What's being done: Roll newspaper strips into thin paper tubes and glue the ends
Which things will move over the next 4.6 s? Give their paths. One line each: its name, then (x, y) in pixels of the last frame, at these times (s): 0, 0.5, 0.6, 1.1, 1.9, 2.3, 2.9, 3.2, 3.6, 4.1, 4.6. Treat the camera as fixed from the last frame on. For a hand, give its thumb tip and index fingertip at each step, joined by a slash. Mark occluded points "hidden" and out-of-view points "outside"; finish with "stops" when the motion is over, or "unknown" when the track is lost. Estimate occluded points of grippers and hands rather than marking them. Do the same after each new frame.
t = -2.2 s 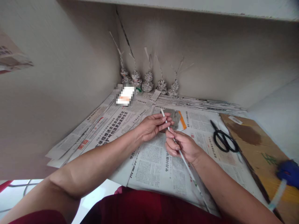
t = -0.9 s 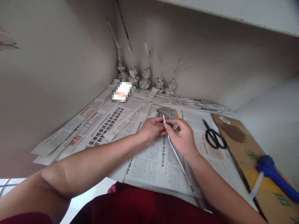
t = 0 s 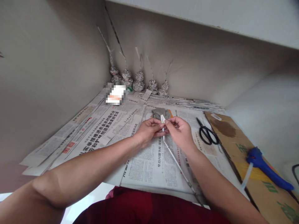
thin rolled newspaper tube: (178, 163) (178, 166) (177, 168) (173, 164) (178, 176) (177, 174) (177, 174) (178, 175) (179, 175) (180, 174) (185, 179)
blue hot glue gun: (260, 162) (260, 162) (270, 163) (268, 166) (194, 157) (190, 154) (189, 154) (193, 156) (190, 155) (220, 157) (258, 160)
left hand: (165, 125)/(162, 124) (163, 124)/(162, 122) (164, 125)/(163, 123) (163, 125)/(162, 121) (170, 133)/(169, 128) (170, 134)/(169, 129) (171, 135)/(170, 130) (171, 135)/(169, 129) (172, 136)/(171, 130) (171, 134)/(171, 129) (171, 135)/(172, 132)
right hand: (166, 121)/(165, 123) (242, 147)/(239, 141) (261, 161)/(259, 154) (262, 170)/(262, 163) (195, 166)/(189, 157) (191, 161)/(187, 152) (189, 162)/(187, 156) (193, 163)/(190, 158) (190, 163)/(188, 162) (217, 166)/(219, 157) (263, 169)/(256, 157)

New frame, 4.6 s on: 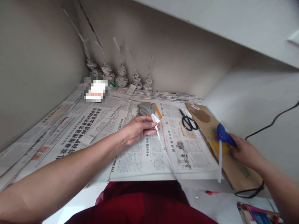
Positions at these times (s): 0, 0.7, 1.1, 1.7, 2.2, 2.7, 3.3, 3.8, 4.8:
thin rolled newspaper tube: (170, 161) (169, 157) (169, 154) (169, 154) (168, 151) (166, 154) (164, 151) (169, 151) (201, 148)
blue hot glue gun: (225, 136) (219, 132) stops
left hand: (156, 124)/(157, 122) (155, 122)/(156, 120) (155, 123)/(157, 120) (154, 122)/(155, 120) (154, 120)/(154, 119) (153, 118)/(152, 118) (151, 114)/(149, 115) (151, 115)/(155, 111) (127, 97)/(128, 96)
right hand: (228, 142)/(223, 135) (156, 135)/(155, 142) (161, 132)/(165, 144) (160, 132)/(157, 142) (158, 133)/(157, 142) (158, 132)/(155, 142) (158, 136)/(155, 147) (163, 133)/(161, 144) (196, 140)/(197, 149)

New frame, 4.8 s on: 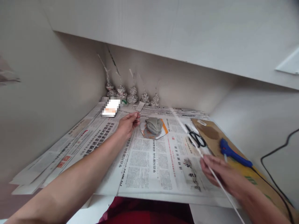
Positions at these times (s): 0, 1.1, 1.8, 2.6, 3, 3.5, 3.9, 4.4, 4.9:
long flat newspaper strip: hidden (129, 143) (128, 142) (137, 149) (145, 144) (150, 141) (150, 142) (146, 146) (146, 148)
left hand: (137, 114)/(138, 113) (137, 120)/(134, 120) (133, 113)/(131, 117) (153, 129)/(155, 124) (154, 131)/(156, 130) (151, 128)/(153, 127) (150, 127)/(149, 128) (149, 132)/(151, 130) (167, 131)/(162, 127)
right hand: (203, 158)/(204, 168) (169, 118)/(168, 122) (169, 121)/(166, 123) (156, 128)/(154, 128) (166, 122)/(159, 118) (172, 118)/(163, 119) (166, 121)/(161, 121) (159, 125)/(157, 124) (160, 122)/(157, 123)

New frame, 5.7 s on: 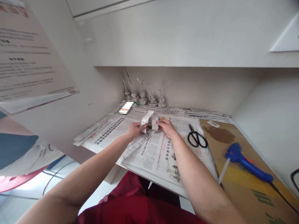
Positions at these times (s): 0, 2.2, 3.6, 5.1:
long flat newspaper strip: (136, 142) (126, 141) (128, 142) (130, 145)
right hand: (156, 122)/(157, 123) (155, 123)/(156, 122) (150, 131)/(150, 132) (148, 132)/(147, 133)

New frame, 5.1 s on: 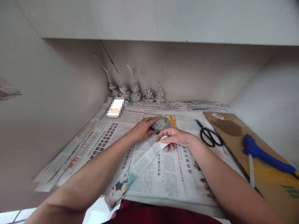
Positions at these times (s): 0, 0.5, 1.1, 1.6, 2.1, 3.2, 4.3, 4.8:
long flat newspaper strip: (140, 166) (143, 161) (139, 156) (138, 151) (140, 151) (140, 156) stops
left hand: (154, 132)/(159, 118) (154, 126)/(159, 119) (167, 133)/(168, 120) (156, 116)/(155, 118) (155, 115)/(154, 117) (160, 120)/(159, 122) (157, 117)/(157, 119) (162, 122)/(162, 122)
right hand: (161, 142)/(157, 141) (164, 129)/(160, 127) (161, 124)/(158, 123) (159, 127)/(161, 122) (171, 124)/(164, 116) (164, 123)/(164, 125) (165, 117)/(163, 112) (162, 117)/(159, 117)

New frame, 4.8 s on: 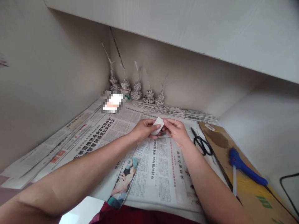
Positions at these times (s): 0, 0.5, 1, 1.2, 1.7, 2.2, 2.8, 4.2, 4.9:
long flat newspaper strip: (135, 158) (138, 159) (140, 159) (143, 158) (140, 160) (139, 160) (138, 160) (140, 160) (137, 161)
left hand: (163, 125)/(162, 126) (163, 123)/(163, 125) (163, 123)/(163, 127) (160, 117)/(164, 126) (162, 125)/(163, 127) (162, 125)/(162, 126) (163, 124)/(161, 128) (162, 122)/(161, 126) (162, 126)/(161, 128)
right hand: (164, 121)/(160, 120) (165, 120)/(160, 117) (164, 122)/(162, 122) (169, 119)/(167, 120) (164, 120)/(162, 124) (164, 123)/(159, 122) stops

